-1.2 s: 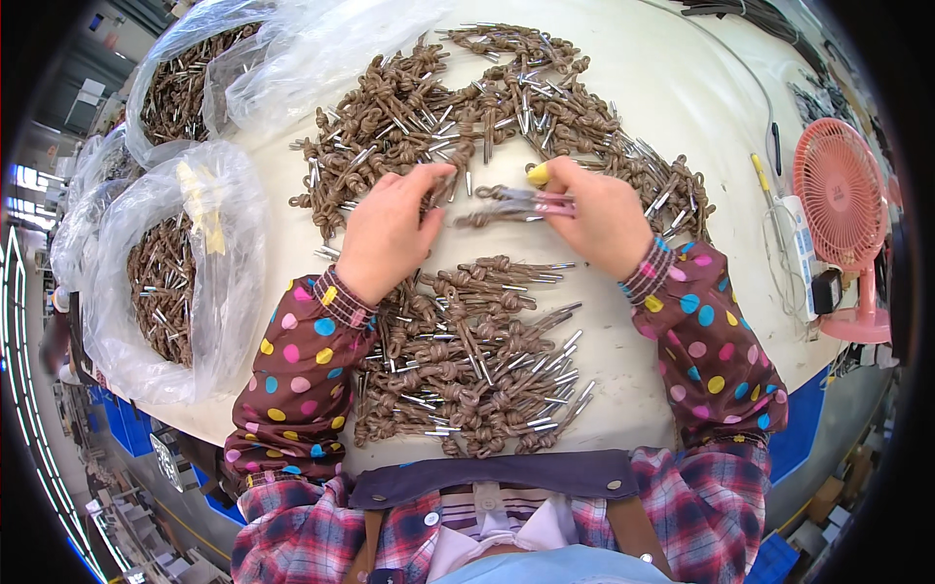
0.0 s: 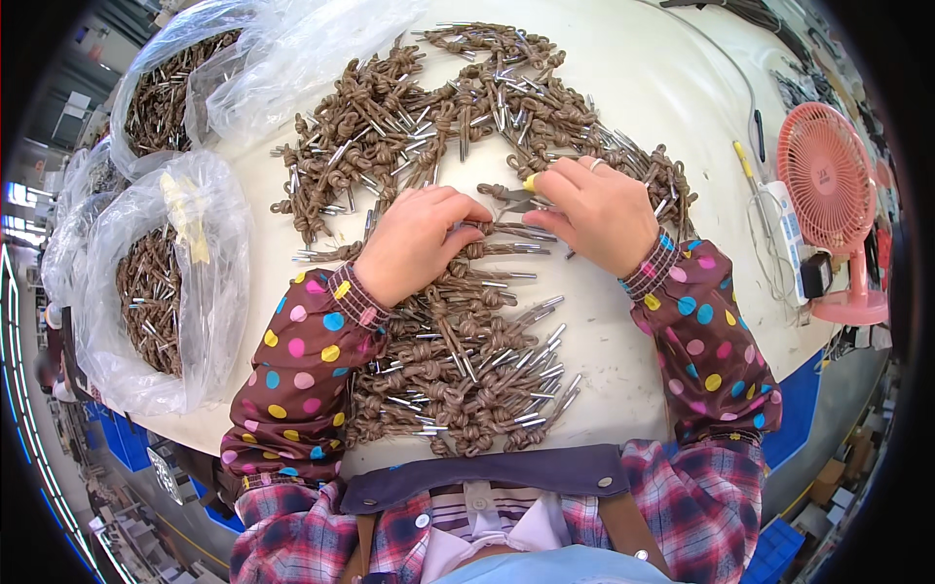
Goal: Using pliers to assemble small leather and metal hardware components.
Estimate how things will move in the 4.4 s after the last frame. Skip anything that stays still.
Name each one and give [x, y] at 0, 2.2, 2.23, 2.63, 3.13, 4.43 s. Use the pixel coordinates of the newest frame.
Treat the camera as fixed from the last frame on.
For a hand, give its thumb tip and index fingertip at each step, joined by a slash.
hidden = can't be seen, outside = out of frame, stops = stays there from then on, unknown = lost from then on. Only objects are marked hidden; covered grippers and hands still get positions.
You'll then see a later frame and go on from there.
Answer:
small pink-handled snips: [517, 200] [462, 182] [462, 181] [452, 189] [449, 185] [468, 186]
small bunch of knotted brown cords: hidden [425, 204] [425, 203] [420, 203] [405, 196] [424, 209]
left hand: [476, 233]/[483, 219] [418, 195]/[411, 178] [418, 193]/[411, 177] [415, 185]/[412, 171] [395, 171]/[408, 160] [419, 218]/[423, 190]
right hand: [537, 212]/[546, 183] [463, 194]/[479, 173] [461, 191]/[479, 171] [445, 196]/[469, 186] [440, 196]/[467, 177] [469, 196]/[483, 172]

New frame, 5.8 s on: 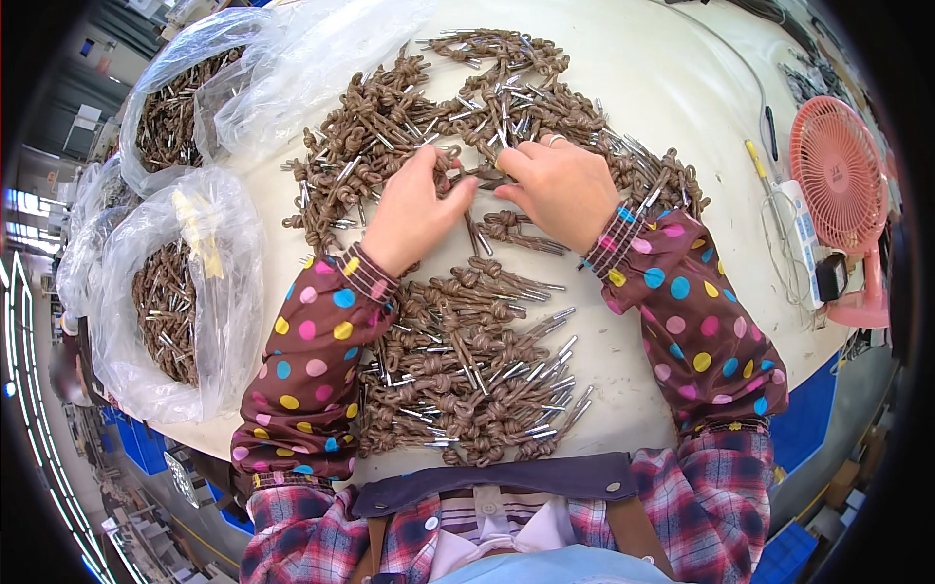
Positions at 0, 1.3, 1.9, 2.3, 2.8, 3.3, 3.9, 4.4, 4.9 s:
small pink-handled snips: [486, 177] [480, 183] [489, 176] [495, 171] [502, 164] [553, 175] [612, 191] [547, 227] [580, 203]
small bunch of knotted brown cords: [449, 178] [426, 185] [446, 196] [445, 204] [460, 206] [450, 226] hidden hidden hidden
left hand: [455, 182]/[445, 172] [438, 178]/[435, 169] [457, 204]/[440, 190] [454, 210]/[448, 199] [453, 215]/[465, 194] [444, 234]/[452, 215] [502, 237]/[522, 214] [488, 253]/[493, 243] [495, 240]/[499, 232]
right hand: [500, 192]/[512, 168] [490, 196]/[502, 177] [498, 191]/[505, 171] [497, 195]/[502, 183] [512, 173]/[523, 154] [508, 194]/[509, 189] [591, 198]/[610, 180] [557, 245]/[572, 221] [579, 213]/[594, 191]

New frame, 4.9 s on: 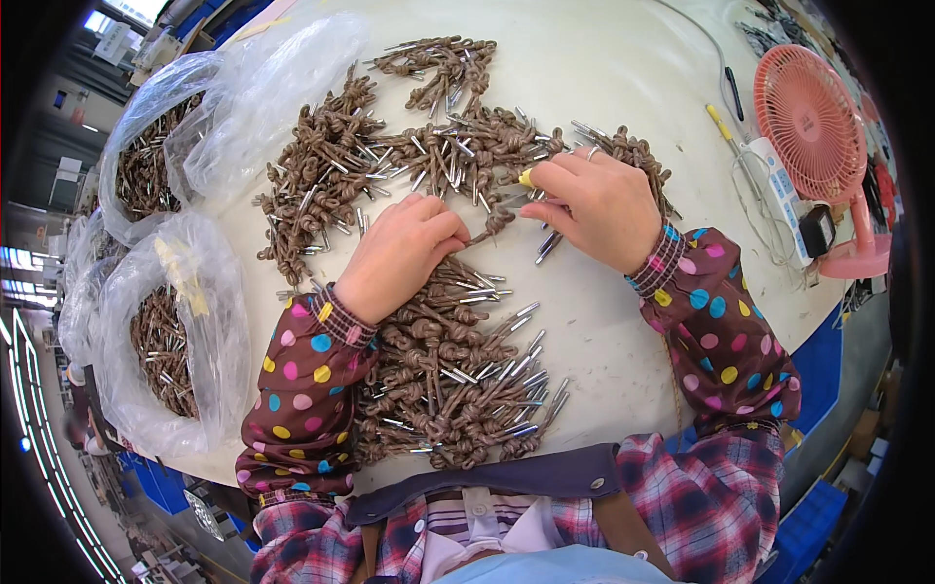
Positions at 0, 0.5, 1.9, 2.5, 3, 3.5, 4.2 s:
small pink-handled snips: [532, 197] hidden hidden hidden hidden hidden [534, 222]
left hand: [456, 246]/[459, 237] [437, 257]/[453, 249] [446, 267]/[448, 248] unknown
right hand: [533, 207]/[545, 183] [535, 217]/[538, 213] [507, 228]/[513, 220] [504, 234]/[516, 218] [507, 219]/[518, 203] [540, 237]/[551, 182] [529, 241]/[545, 192]

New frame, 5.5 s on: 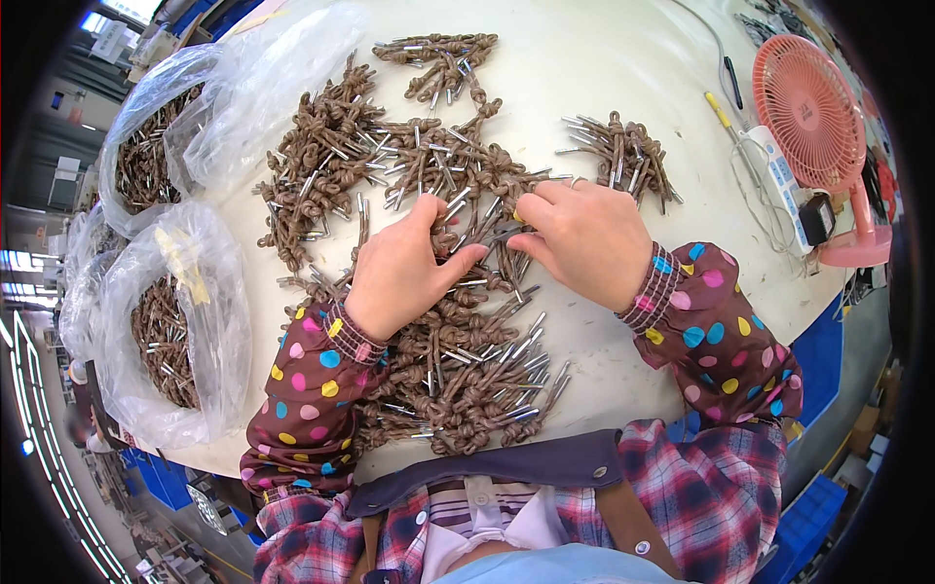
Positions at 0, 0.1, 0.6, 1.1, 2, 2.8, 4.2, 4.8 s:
small pink-handled snips: [510, 234] [510, 231] [490, 229] [482, 224] hidden hidden [468, 183] [444, 218]
bunch of brown cords with metal tips: [449, 234] [453, 234] [445, 225] [433, 224] [460, 182] [421, 189] [414, 203] [337, 226]
left hand: [461, 243]/[446, 227] [463, 245]/[447, 223] [453, 233]/[430, 223] [441, 232]/[423, 212] [448, 202]/[454, 173] [427, 211]/[410, 191] [419, 211]/[407, 190] [362, 225]/[349, 220]
right hand: [518, 242]/[535, 221] [520, 244]/[537, 223] [502, 242]/[513, 225] [493, 235]/[506, 216] [508, 204]/[520, 184] [499, 211]/[507, 200] [478, 191]/[495, 171] [441, 227]/[465, 200]

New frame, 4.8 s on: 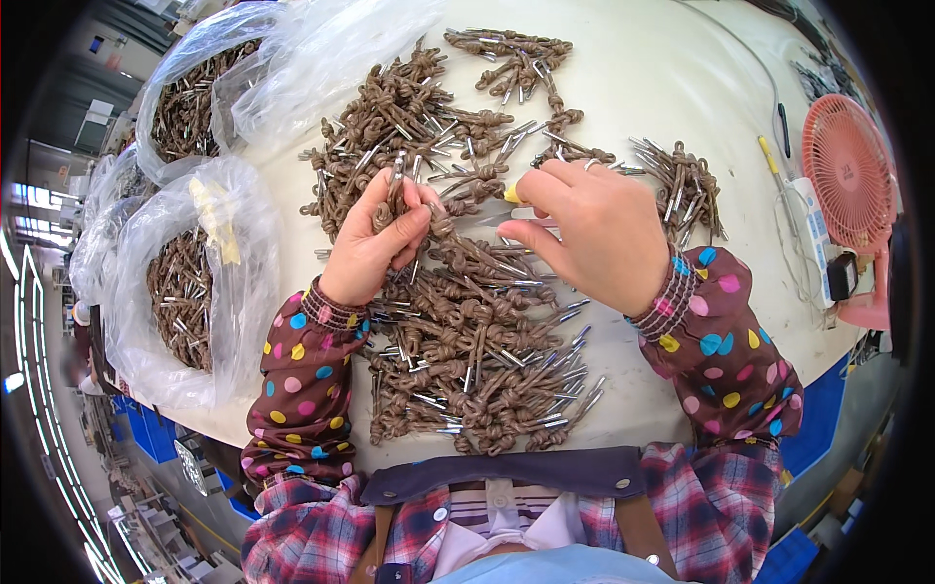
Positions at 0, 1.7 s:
small pink-handled snips: [514, 216] [494, 210]
right hand: [510, 225]/[539, 203] [497, 232]/[501, 209]

